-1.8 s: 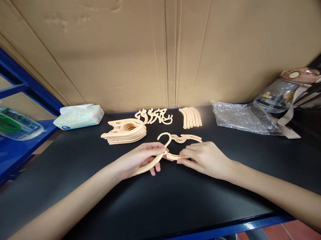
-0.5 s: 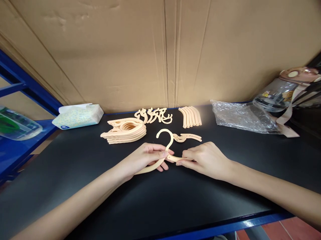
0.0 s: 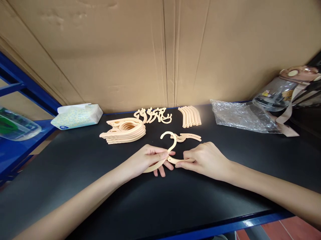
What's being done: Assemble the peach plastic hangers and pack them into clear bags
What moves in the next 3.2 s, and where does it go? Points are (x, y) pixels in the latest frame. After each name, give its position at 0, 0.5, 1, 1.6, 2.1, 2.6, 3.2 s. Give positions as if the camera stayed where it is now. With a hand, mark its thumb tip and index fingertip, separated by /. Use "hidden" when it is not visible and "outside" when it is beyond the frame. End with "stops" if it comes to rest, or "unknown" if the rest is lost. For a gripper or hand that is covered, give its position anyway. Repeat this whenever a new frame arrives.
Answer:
peach folding hanger with hook: (169, 157) (170, 158) (169, 154) (168, 153) (170, 152) (172, 152) (179, 151)
left hand: (173, 153)/(177, 157) (174, 156)/(177, 163) (170, 155)/(161, 162) (173, 159)/(159, 161) (172, 160)/(160, 161) (173, 162)/(162, 162) (176, 171)/(176, 165)
right hand: (177, 162)/(193, 166) (176, 162)/(194, 166) (178, 162)/(192, 160) (182, 154)/(182, 150) (182, 150)/(177, 146) (182, 151)/(173, 148) (184, 149)/(183, 152)

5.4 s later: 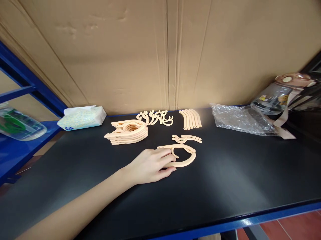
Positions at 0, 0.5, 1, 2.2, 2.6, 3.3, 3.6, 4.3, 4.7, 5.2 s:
left hand: (174, 167)/(173, 164) (173, 167)/(173, 163) (174, 166)/(174, 162) (175, 168)/(175, 161) (166, 145)/(168, 146) (168, 148)/(171, 147) (168, 148)/(170, 147) (169, 152)/(170, 149) (171, 157)/(175, 150) (176, 167)/(180, 153)

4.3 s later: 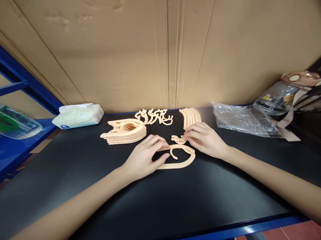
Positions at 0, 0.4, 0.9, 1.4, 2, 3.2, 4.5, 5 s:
peach folding hanger with hook: (178, 155) (179, 155) (183, 157) (183, 154) (184, 155) (187, 160) (186, 148) (189, 146)
left hand: (168, 154)/(169, 151) (170, 160)/(174, 152) (174, 170)/(180, 155) (174, 171)/(179, 152) (173, 165)/(178, 152) (173, 162)/(173, 153) (165, 148)/(169, 142) (166, 152)/(173, 142)
right hand: (188, 139)/(185, 140) (186, 142)/(181, 141) (188, 139)/(180, 139) (189, 137)/(181, 140) (187, 143)/(179, 140) (187, 150)/(182, 151) (178, 170)/(180, 168) (179, 166)/(181, 163)

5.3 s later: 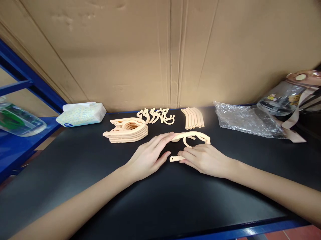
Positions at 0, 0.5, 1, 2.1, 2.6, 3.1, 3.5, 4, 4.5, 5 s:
peach folding hanger with hook: (193, 143) (199, 133) (200, 131) (201, 129) (199, 131) (197, 132) (197, 132) (197, 132) (196, 133) (196, 134)
peach hanger end piece: hidden (181, 137) (173, 142) (177, 153) (180, 154) (172, 160) (167, 149) (164, 150) (164, 152) (164, 153)
left hand: (169, 152)/(176, 136) (170, 154)/(177, 140) (169, 154)/(176, 147) (165, 149)/(171, 145) (170, 153)/(170, 152) (177, 169)/(167, 157) (178, 175)/(169, 158) (167, 153)/(164, 154) (164, 154)/(160, 157) (167, 153)/(171, 145)
right hand: (181, 161)/(185, 159) (186, 149)/(188, 147) (187, 146)/(186, 143) (187, 144)/(182, 137) (186, 146)/(182, 140) (186, 147)/(181, 141) (185, 147)/(181, 142) (185, 148)/(181, 143) (185, 151)/(180, 145) (185, 153)/(180, 146)

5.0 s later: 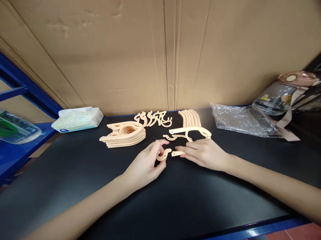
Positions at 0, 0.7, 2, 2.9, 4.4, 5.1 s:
peach folding hanger with hook: (193, 137) (192, 138) (189, 141) (190, 140) (188, 143) (188, 143)
peach hanger end piece: (162, 157) (166, 159) (166, 163) (164, 153) (167, 163) (166, 163)
left hand: (165, 157)/(169, 148) (171, 161)/(167, 163) (168, 162)/(161, 165) (166, 155)/(159, 161) (172, 164)/(162, 163) (170, 163)/(161, 163)
right hand: (182, 155)/(177, 149) (184, 158)/(177, 150) (181, 163)/(177, 156) (180, 160)/(178, 154) (180, 164)/(176, 158) (179, 164)/(177, 159)

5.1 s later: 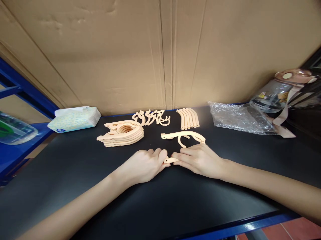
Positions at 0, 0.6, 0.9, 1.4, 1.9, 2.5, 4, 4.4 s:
left hand: (168, 162)/(159, 162) (167, 162)/(159, 163) (167, 162)/(159, 163) (166, 162)/(159, 164) (165, 163)/(158, 165) (166, 163)/(170, 152) (167, 164)/(164, 164) (167, 164)/(165, 165)

